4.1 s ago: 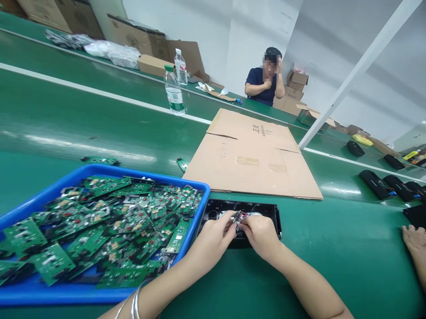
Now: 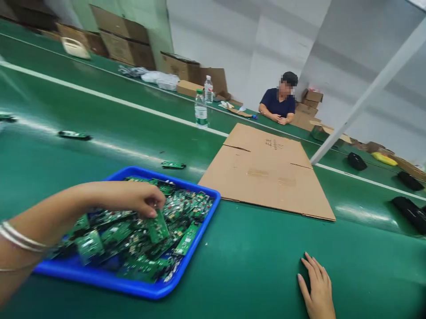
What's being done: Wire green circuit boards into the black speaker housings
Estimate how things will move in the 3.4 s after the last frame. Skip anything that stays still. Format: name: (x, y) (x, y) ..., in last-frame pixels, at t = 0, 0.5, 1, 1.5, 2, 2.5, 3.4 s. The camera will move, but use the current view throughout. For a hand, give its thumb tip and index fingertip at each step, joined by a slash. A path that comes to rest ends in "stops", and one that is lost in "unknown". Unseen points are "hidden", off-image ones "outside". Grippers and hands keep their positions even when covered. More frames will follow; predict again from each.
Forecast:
green circuit board: (174, 165) (174, 165) (185, 160) (196, 155) (244, 277) stops
left hand: (150, 219)/(151, 218) (167, 214)/(153, 222) unknown

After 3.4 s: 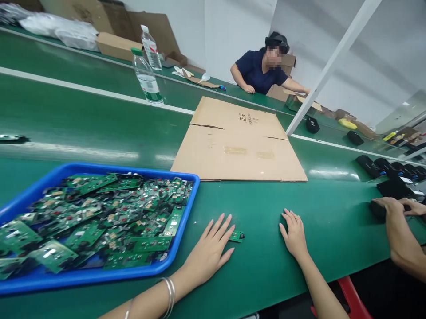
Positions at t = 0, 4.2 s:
right hand: (281, 224)/(281, 215) (261, 206)/(261, 198)

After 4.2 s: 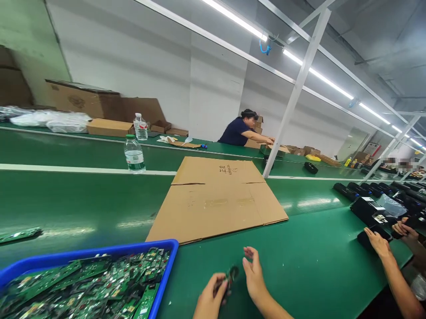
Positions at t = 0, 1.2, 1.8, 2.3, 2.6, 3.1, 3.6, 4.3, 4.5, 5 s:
right hand: (245, 260)/(245, 250) (215, 264)/(209, 268) stops

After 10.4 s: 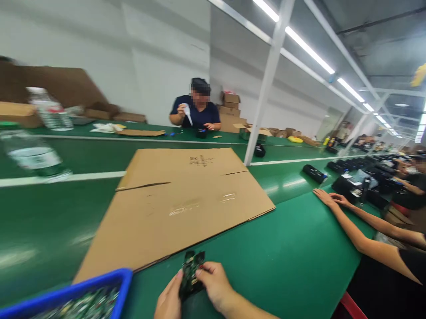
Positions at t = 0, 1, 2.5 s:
green circuit board: (192, 272) (196, 269) (189, 260)
left hand: (182, 273)/(189, 271) (186, 269)/(193, 266) (192, 254)/(198, 255)
right hand: (191, 273)/(192, 283) (199, 264)/(196, 275) (195, 267)/(187, 270)

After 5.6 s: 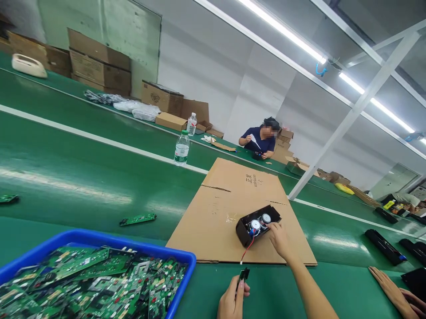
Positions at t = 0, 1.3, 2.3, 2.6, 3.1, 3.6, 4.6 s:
green circuit board: (242, 279) outside outside outside outside outside outside
black speaker housing: (258, 225) outside stops
left hand: (241, 282)/(247, 289) outside outside outside outside outside outside
right hand: (270, 235)/(263, 228) outside outside outside outside outside outside

